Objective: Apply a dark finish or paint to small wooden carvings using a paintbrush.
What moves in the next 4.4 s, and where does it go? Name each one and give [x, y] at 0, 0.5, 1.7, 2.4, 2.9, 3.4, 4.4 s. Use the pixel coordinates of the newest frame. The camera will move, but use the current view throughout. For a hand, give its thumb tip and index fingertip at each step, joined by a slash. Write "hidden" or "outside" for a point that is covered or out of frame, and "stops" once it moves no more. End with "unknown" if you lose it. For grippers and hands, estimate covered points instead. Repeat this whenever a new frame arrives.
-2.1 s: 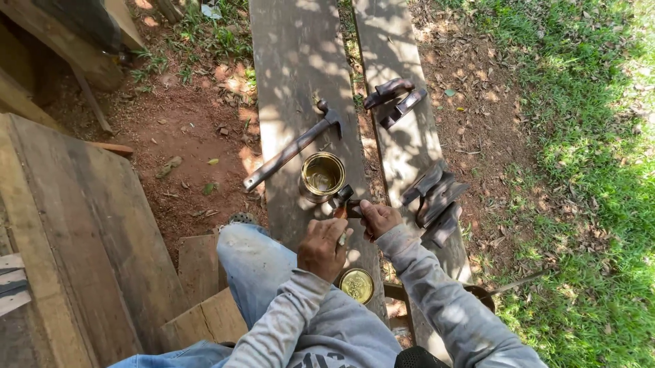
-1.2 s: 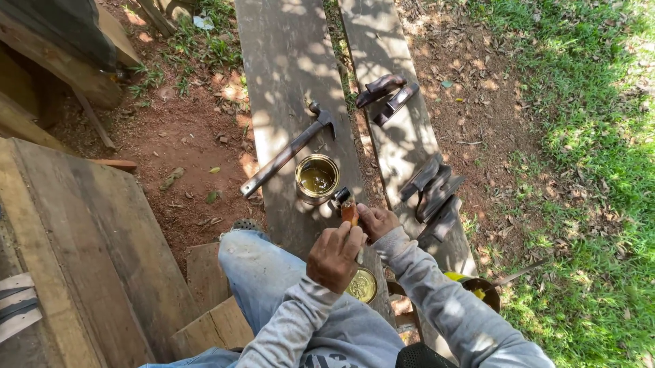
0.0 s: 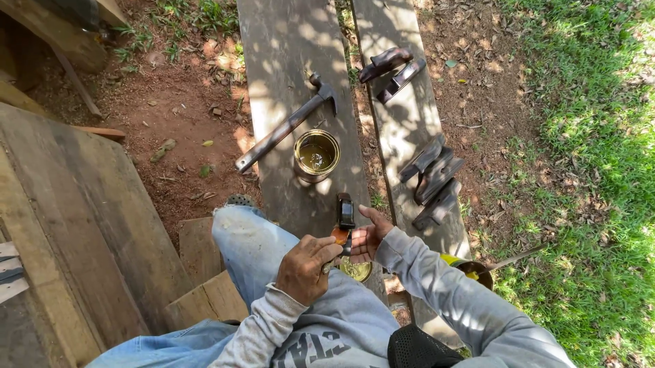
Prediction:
small paintbrush: [339, 240] [338, 243] [277, 237] [279, 242] [265, 251] [256, 214] [249, 253]
dark wooden carving: [345, 218] [346, 215] [363, 194] [374, 186] [354, 195] [332, 242] [321, 252]
left hand: [333, 260]/[340, 249] [329, 264]/[341, 255] [276, 240]/[271, 236] [276, 240]/[270, 240] [262, 254]/[258, 255] [251, 218]/[252, 216] [254, 242]/[243, 249]
right hand: [362, 209]/[345, 238] [351, 217]/[341, 229] [380, 200]/[365, 192] [380, 222]/[362, 200] [371, 233]/[341, 198] [369, 261]/[327, 263] [336, 284]/[318, 261]

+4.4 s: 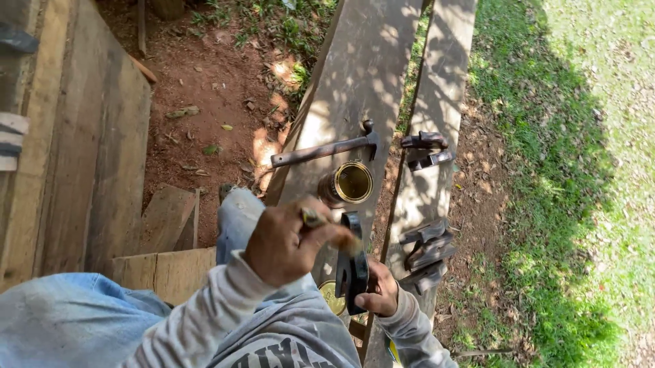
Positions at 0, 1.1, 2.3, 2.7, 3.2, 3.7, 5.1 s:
small paintbrush: [330, 231] [327, 199] [341, 238] [350, 226] [339, 227] [321, 271] [352, 264]
dark wooden carving: [352, 266] [351, 270] [356, 237] [359, 239] [368, 251] [384, 225] [375, 227]
left hand: [338, 225]/[327, 225] [331, 191]/[318, 190] [347, 239]/[341, 237] [358, 225]/[344, 226] [341, 238]/[341, 230] [323, 283]/[325, 275] [347, 296]/[355, 288]
right hand: [357, 300]/[342, 272] [355, 308]/[349, 265] [349, 273]/[346, 245] [358, 273]/[354, 249] [402, 264]/[351, 258] [405, 250]/[376, 224] [383, 235]/[377, 231]

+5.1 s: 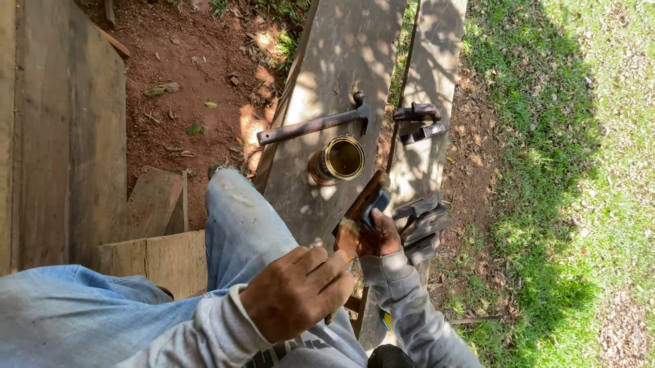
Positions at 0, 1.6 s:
small paintbrush: [343, 250] [316, 235]
left hand: [339, 283]/[347, 275] [317, 248]/[315, 236]
right hand: [374, 216]/[367, 212] [360, 235]/[351, 237]

